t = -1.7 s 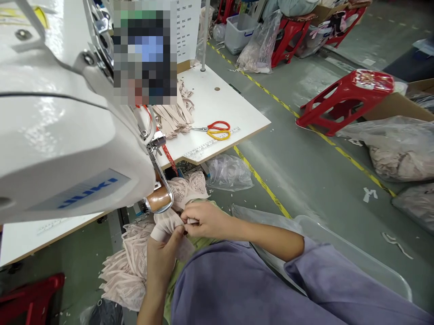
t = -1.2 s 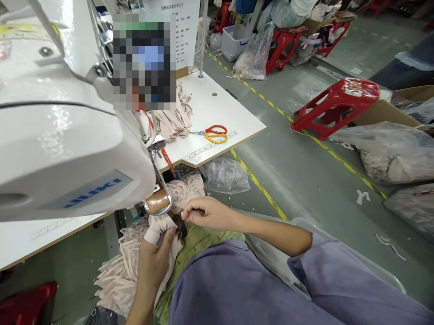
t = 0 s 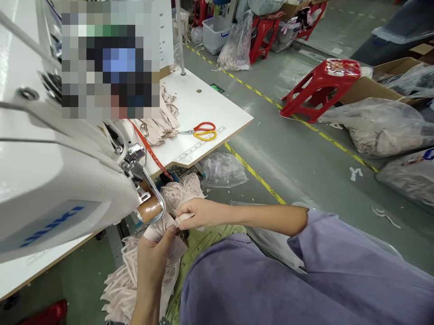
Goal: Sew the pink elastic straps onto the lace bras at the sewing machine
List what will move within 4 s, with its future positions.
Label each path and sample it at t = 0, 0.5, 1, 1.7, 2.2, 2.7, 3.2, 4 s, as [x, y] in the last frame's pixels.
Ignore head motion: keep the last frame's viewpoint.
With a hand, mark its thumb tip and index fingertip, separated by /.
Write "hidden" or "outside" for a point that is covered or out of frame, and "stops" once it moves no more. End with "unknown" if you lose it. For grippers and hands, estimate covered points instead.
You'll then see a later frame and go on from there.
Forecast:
pale pink lace bra with strap: [163, 229] [171, 219] [141, 252] [134, 234] [135, 231] [133, 232] [132, 242] [163, 225]
right hand: [179, 230]/[179, 229] [168, 228]/[165, 221] [157, 224]/[157, 226] [150, 212]/[144, 209] [154, 204]/[151, 208] [158, 207]/[155, 211] [144, 190]/[142, 178] [139, 186]/[134, 179]

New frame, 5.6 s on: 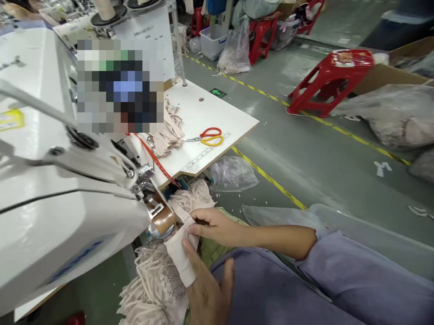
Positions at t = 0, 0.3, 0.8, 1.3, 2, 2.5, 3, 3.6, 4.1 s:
pale pink lace bra with strap: [182, 246] [204, 244] [182, 244] [179, 254] [182, 239] [176, 251] [177, 256] [171, 261] [170, 258]
red and yellow handled scissors: [207, 137] [207, 137] [207, 137] [207, 137] [204, 141] [216, 239] [209, 244] [197, 251] [211, 229]
right hand: [188, 231]/[189, 230] [193, 245]/[195, 251] [183, 242]/[178, 234] [181, 247]/[177, 242] [206, 141]/[202, 138] [222, 250]/[209, 235] [211, 252]/[200, 239] [202, 259]/[190, 243] [206, 233]/[199, 224]

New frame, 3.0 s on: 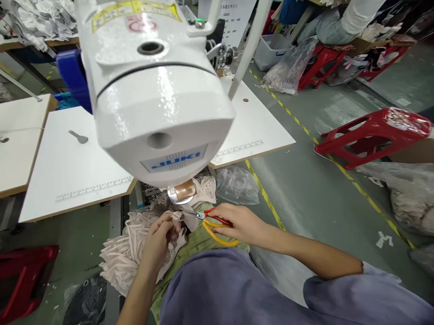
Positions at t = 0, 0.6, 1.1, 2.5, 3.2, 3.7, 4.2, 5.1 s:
pale pink lace bra with strap: [183, 221] [179, 223] [178, 221] [184, 232] [166, 210] [193, 203] [194, 200] [171, 212]
red and yellow handled scissors: [213, 224] [201, 226] [219, 214] [229, 123] stops
left hand: [177, 219]/[179, 226] [174, 215]/[176, 225] [169, 213]/[173, 222] unknown
right hand: [215, 230]/[207, 217] [204, 233]/[197, 216] [216, 213]/[210, 204] [199, 199]/[196, 199] [186, 166]/[186, 164] [183, 164]/[186, 164] [183, 163]/[188, 163] unknown

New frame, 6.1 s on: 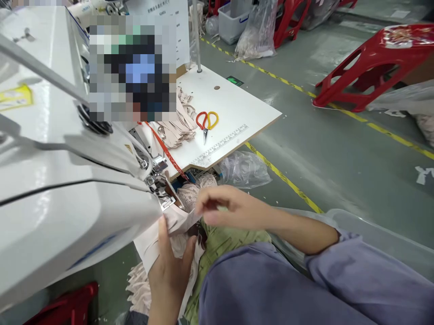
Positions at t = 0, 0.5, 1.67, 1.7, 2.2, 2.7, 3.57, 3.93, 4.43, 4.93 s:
pale pink lace bra with strap: [175, 222] [213, 205] stops
black thread snips on a red ribbon: hidden hidden hidden hidden [196, 170] [277, 166] [180, 241] [189, 224] [206, 208] [167, 205]
left hand: [185, 237]/[159, 216] [260, 269]/[252, 243] [218, 275]/[223, 253] [218, 275]/[223, 253] [164, 245]/[170, 241] [167, 233]/[170, 227] [162, 239]/[162, 237] [163, 236]/[162, 234] [151, 222]/[153, 228] unknown
right hand: [204, 224]/[198, 218] [248, 169]/[248, 174] [170, 178]/[172, 183] [172, 177]/[174, 183] [194, 157]/[189, 161] [273, 154]/[267, 156] [184, 230]/[181, 251] [193, 214]/[188, 235] [203, 213]/[197, 227] [163, 207]/[154, 202]

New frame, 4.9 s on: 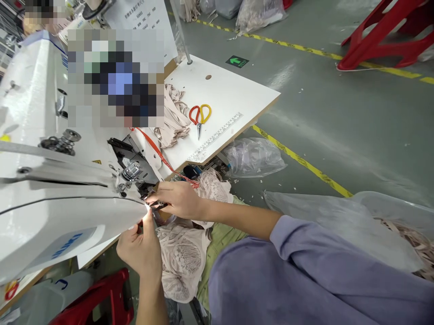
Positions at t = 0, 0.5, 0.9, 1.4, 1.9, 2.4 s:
black thread snips on a red ribbon: [158, 204] [192, 216] [199, 203] [187, 204] hidden hidden
right hand: [153, 207]/[146, 202] [189, 225]/[193, 225] [196, 192]/[195, 206] [188, 199]/[188, 209] [234, 180]/[234, 170] [228, 181]/[226, 173]

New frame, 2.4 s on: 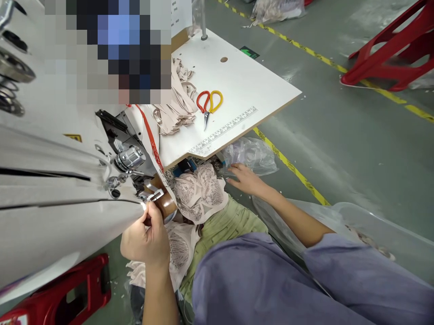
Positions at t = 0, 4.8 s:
pale pink lace bra with strap: [200, 193] [179, 210]
left hand: [148, 205]/[153, 216] [171, 233]/[156, 212]
right hand: [228, 179]/[226, 171] [152, 184]/[150, 184]

